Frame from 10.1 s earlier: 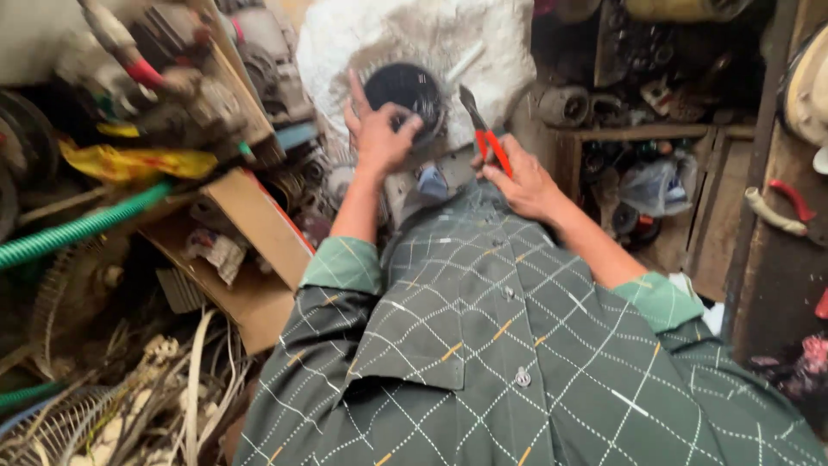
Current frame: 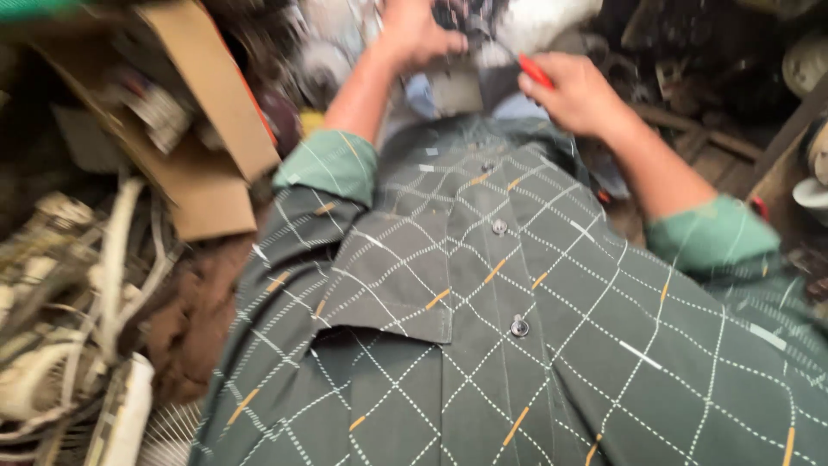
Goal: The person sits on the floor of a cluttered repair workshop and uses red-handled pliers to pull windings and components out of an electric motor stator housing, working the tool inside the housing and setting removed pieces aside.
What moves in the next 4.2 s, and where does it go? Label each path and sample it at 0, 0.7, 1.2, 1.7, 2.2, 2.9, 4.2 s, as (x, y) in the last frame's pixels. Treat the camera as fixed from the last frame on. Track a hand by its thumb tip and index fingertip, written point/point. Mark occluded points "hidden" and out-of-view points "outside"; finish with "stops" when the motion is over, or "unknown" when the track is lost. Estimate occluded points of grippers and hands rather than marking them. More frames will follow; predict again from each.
red-handled pliers: (528, 67) outside outside (558, 41) (545, 55) (488, 65) (505, 72)
right hand: (522, 80)/(533, 77) outside (522, 20)/(548, 28) (522, 78)/(542, 77) (527, 92)/(534, 88) (487, 87)/(476, 83) (503, 91)/(500, 95)

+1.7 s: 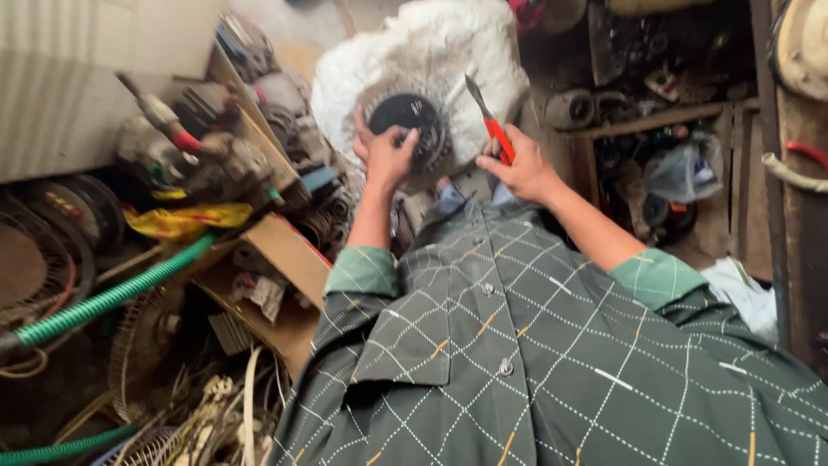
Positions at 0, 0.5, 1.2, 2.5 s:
red-handled pliers: (493, 126) (486, 140) (459, 163) (471, 163)
left hand: (420, 134)/(413, 135) (424, 153)/(406, 149) (425, 159)/(412, 144) unknown
right hand: (480, 161)/(498, 153) (487, 169)/(493, 164) (465, 178)/(458, 179) (475, 176)/(479, 179)

